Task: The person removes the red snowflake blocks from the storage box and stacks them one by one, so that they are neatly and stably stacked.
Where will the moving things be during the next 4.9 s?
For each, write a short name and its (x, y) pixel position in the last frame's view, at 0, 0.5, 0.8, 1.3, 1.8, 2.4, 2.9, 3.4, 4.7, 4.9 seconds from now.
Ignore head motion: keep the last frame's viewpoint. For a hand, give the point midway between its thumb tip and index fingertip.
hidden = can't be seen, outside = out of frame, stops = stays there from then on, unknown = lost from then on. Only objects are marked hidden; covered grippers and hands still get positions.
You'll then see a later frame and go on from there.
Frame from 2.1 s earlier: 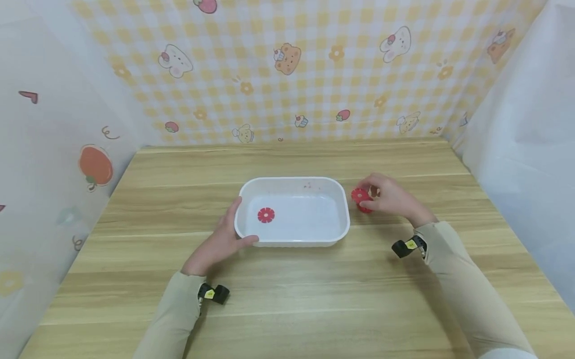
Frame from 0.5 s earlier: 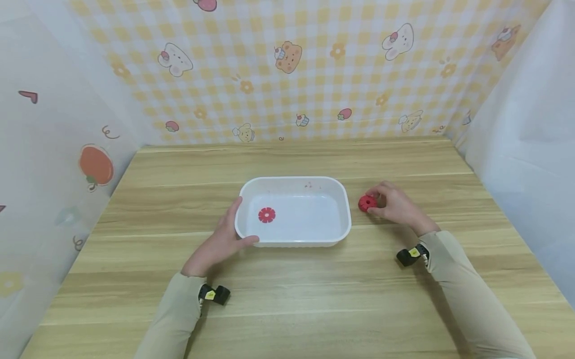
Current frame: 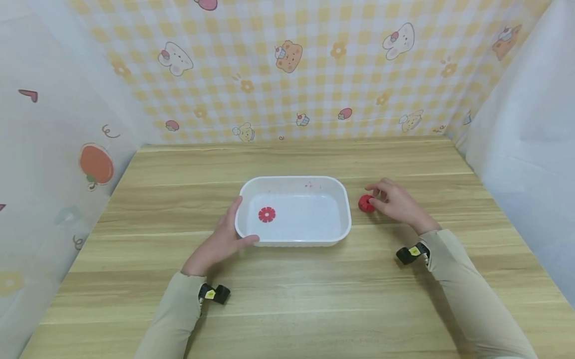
right hand: (366, 196) (362, 191) (357, 189) (349, 187) (336, 183) (315, 183) (294, 192) (274, 202) (262, 218) (262, 217)

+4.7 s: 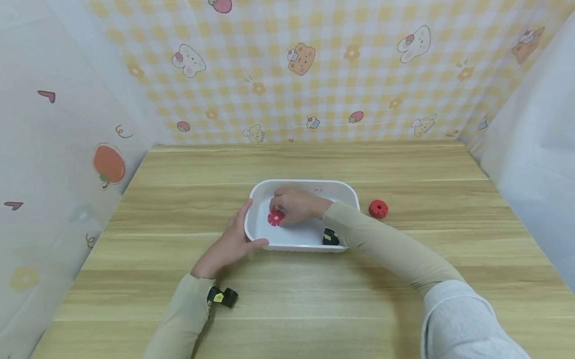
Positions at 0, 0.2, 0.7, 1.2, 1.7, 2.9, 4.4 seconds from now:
red snowflake block: (276, 217) (276, 217) (279, 213) (287, 208) (296, 202) (351, 190) (380, 205)
right hand: (271, 220) (271, 220) (274, 216) (282, 211) (291, 206) (349, 193) (380, 208)

